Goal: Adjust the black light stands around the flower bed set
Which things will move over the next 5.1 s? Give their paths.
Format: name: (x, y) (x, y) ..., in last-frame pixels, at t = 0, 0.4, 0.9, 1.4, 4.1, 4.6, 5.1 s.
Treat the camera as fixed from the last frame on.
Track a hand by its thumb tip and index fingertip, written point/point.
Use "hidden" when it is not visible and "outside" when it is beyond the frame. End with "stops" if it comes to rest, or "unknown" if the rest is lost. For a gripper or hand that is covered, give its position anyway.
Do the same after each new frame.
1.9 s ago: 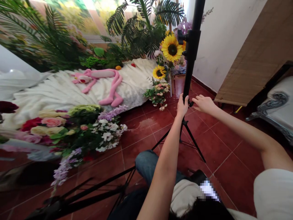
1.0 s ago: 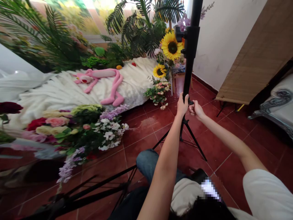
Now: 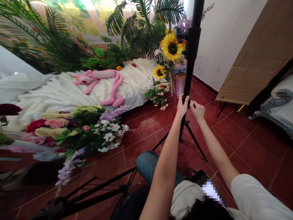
black tripod light stand with lamp: (187, 90) (187, 90) (185, 96) (134, 208) stops
black tripod light stand with lamp: (57, 207) (57, 207) (57, 207) (57, 207) hidden outside outside
left hand: (188, 96)/(186, 94) (188, 95)/(186, 94) (155, 142)/(154, 143) outside unknown
right hand: (191, 101)/(191, 107) (191, 99)/(192, 111) (193, 98)/(193, 111) (153, 121)/(156, 131) unknown

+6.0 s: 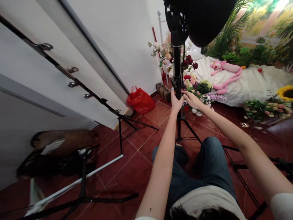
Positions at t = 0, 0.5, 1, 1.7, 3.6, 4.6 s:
black tripod light stand with lamp: (243, 167) (243, 167) (243, 167) (243, 167) (243, 167) outside
black tripod light stand with lamp: (178, 87) (178, 87) (177, 87) (178, 89) (184, 116) (184, 116)
left hand: (184, 95)/(178, 91) (183, 96)/(178, 91) (183, 96)/(178, 92) (183, 96)/(178, 92) (226, 113)/(220, 106) outside
right hand: (183, 95)/(180, 93) (184, 88)/(182, 95) unknown

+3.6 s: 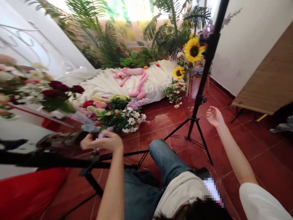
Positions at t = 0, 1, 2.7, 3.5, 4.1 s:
black tripod light stand with lamp: (200, 97) (203, 82) (202, 87) stops
left hand: (120, 125)/(109, 124) (207, 85)/(204, 90) (209, 90)/(201, 86) (208, 89)/(205, 87) (208, 89)/(206, 88)
right hand: (211, 106)/(211, 108) (204, 99)/(205, 98) (199, 73)/(203, 60) (201, 99)/(205, 91) (204, 100)/(205, 104)

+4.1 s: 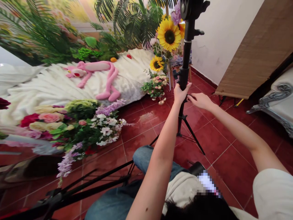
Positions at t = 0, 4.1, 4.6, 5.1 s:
black tripod light stand with lamp: (183, 81) (135, 185) stops
left hand: (191, 83)/(188, 83) outside outside outside
right hand: (188, 96)/(190, 101) outside outside outside

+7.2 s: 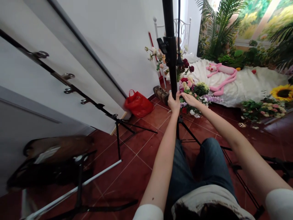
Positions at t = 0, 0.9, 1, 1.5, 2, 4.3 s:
black tripod light stand with lamp: (238, 167) (238, 167) (238, 167) (238, 167) (238, 167) outside
black tripod light stand with lamp: (174, 87) (174, 89) (174, 89) (174, 90) (174, 90) (215, 127)
left hand: (177, 91)/(176, 93) (178, 91)/(177, 93) (178, 91)/(177, 93) (178, 92)/(176, 93) (178, 92)/(176, 93) outside
right hand: (181, 94)/(178, 98) (179, 94)/(179, 97) (180, 94)/(179, 97) (181, 93)/(175, 98) (178, 92)/(182, 97) outside

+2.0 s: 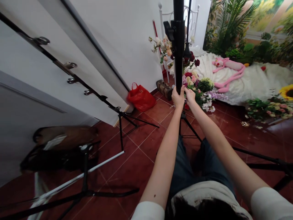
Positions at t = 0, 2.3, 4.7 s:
black tripod light stand with lamp: (268, 166) outside outside
black tripod light stand with lamp: (179, 84) (220, 125) (220, 125)
left hand: (183, 86)/(181, 88) outside outside
right hand: (183, 87)/(187, 92) outside outside

